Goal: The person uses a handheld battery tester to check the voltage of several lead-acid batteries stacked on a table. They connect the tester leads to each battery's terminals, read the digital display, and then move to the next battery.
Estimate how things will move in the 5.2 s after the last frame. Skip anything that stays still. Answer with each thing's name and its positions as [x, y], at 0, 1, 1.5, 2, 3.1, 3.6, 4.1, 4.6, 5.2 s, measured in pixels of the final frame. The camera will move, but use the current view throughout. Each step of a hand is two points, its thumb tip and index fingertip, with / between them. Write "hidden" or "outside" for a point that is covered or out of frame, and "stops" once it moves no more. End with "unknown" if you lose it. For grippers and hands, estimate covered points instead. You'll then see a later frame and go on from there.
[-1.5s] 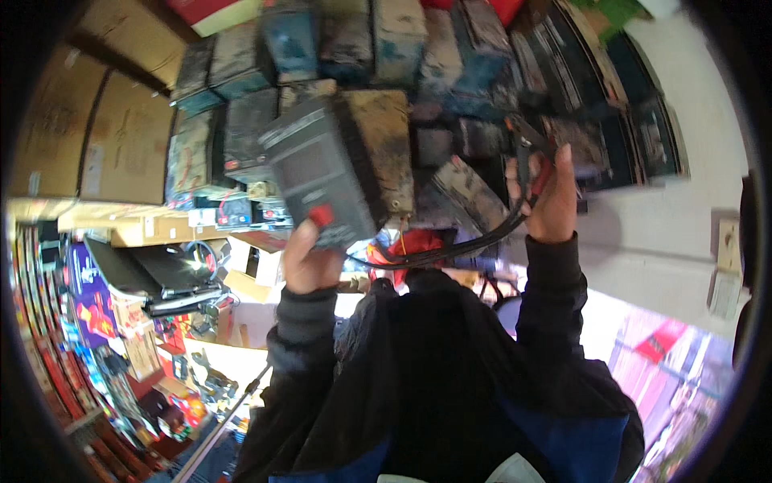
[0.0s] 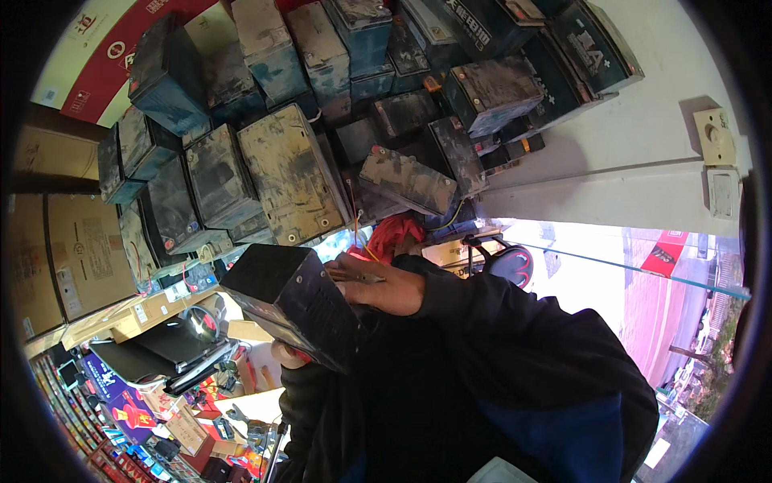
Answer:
black battery tester with red button: [293, 304] [287, 344] [299, 365] [265, 339] [276, 311] [283, 302] [311, 268] [290, 190] [291, 165]
red tester clamp: [358, 277] [317, 300] [315, 323] [302, 311] [333, 300] [344, 287] [388, 274] [502, 202] [473, 186]
black tester clamp: [350, 266] hidden hidden [293, 300] [333, 285] [344, 275] [384, 254] [485, 166] [455, 163]
dusty dark green lead-acid battery: [358, 139] [362, 151] [365, 139] [392, 96] [427, 184] stops
left hand: [271, 344]/[321, 283] [268, 384]/[276, 339] [278, 377]/[284, 332] [254, 364]/[261, 307] [269, 359]/[285, 288] [262, 351]/[281, 284] [246, 309]/[304, 253] [265, 231]/[286, 202] [273, 182]/[282, 180]
right hand: [333, 289]/[320, 275] [370, 157]/[343, 132] [371, 153]/[359, 135] [413, 70]/[409, 51] [469, 201]/[417, 206] [475, 214]/[436, 232] [407, 303]/[390, 240] [478, 183]/[469, 158] [466, 182]/[451, 168]

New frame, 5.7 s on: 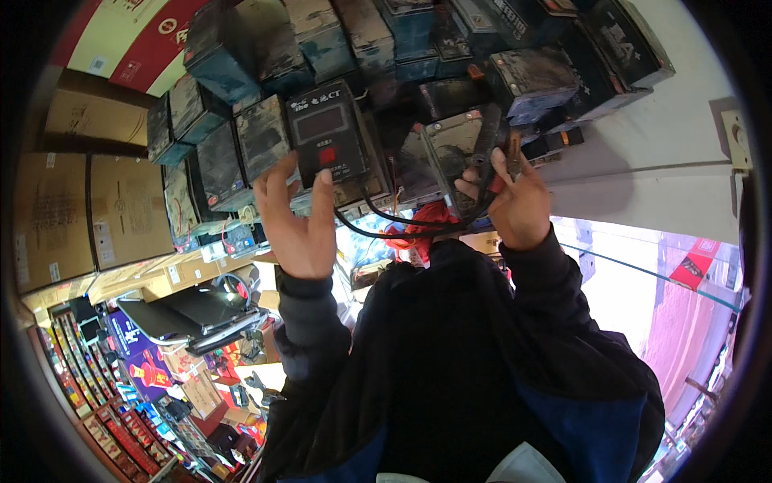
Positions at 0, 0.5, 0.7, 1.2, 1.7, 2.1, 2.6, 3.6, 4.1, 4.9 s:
red tester clamp: [509, 162] [506, 168] [533, 155] [521, 140] [502, 134] [496, 131] [490, 129] [490, 127] [489, 130] [489, 134]
black tester clamp: [487, 135] [426, 129] [399, 132] [410, 134] stops
left hand: [330, 178]/[307, 161] [421, 134]/[427, 123] [404, 125]/[410, 133] [421, 127]/[426, 148] [421, 129]/[425, 147] [423, 129]/[429, 146] [426, 128]/[429, 154] [430, 128]/[435, 148] [424, 129]/[428, 154] [424, 131]/[428, 153]
right hand: [500, 152]/[487, 140] [488, 158]/[475, 143] [525, 143]/[504, 128] [509, 128]/[492, 131] [495, 114]/[489, 140] [489, 113]/[484, 132] [483, 120]/[474, 120] [484, 106]/[483, 128] [482, 127]/[472, 119] [482, 127]/[471, 124]

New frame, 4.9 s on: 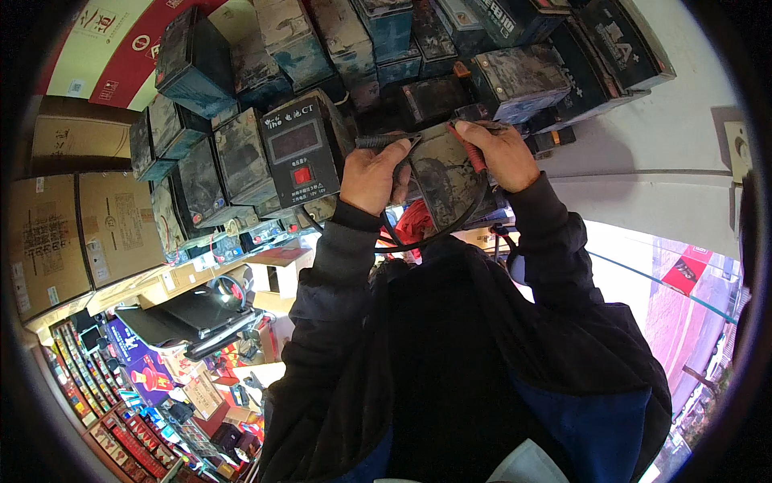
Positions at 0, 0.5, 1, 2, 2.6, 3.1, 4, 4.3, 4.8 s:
red tester clamp: [473, 141] [472, 141] [474, 133] [295, 97] [309, 176] [201, 248] [221, 250] [259, 238] [254, 139]
black tester clamp: [388, 142] [391, 142] [390, 142] [287, 131] [287, 127] [400, 24] [224, 239] [242, 193] [274, 96]
left hand: [403, 141]/[409, 165] [404, 142]/[413, 160] [409, 137]/[416, 163] [269, 144]/[290, 121] [287, 174]/[288, 116] [175, 255]/[181, 191] [182, 240]/[204, 175] [209, 201]/[252, 169] [250, 164]/[231, 141]
right hand: [465, 134]/[454, 131] [464, 133]/[456, 134] [470, 119]/[468, 133] [299, 156]/[294, 78] [336, 151]/[314, 85] [407, 41]/[402, 20] [225, 274]/[210, 213] [250, 219]/[237, 188] [275, 106]/[271, 105]

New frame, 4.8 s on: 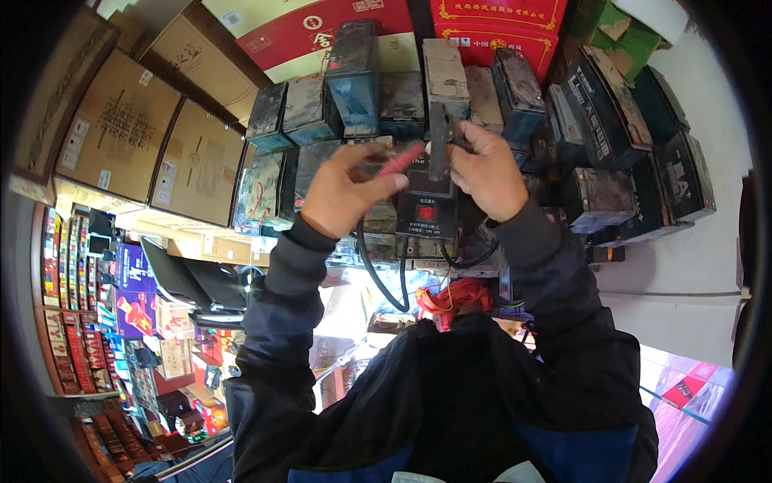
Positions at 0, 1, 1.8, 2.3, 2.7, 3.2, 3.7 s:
red tester clamp: [398, 163] [374, 76] hidden hidden hidden [385, 104] [385, 104]
black tester clamp: [440, 139] [505, 170] [507, 185] [510, 188] [512, 190] [533, 158] [474, 113]
left hand: [396, 182]/[379, 154] [367, 103]/[359, 90] [366, 100]/[361, 88] [362, 103]/[360, 92] [369, 107]/[369, 90] [421, 162]/[383, 126] [403, 206]/[395, 199]
right hand: [439, 148]/[433, 144] [506, 179]/[491, 169] [504, 194]/[494, 184] [505, 199]/[499, 189] [507, 202]/[498, 193] [524, 154]/[506, 142] [459, 122]/[464, 120]

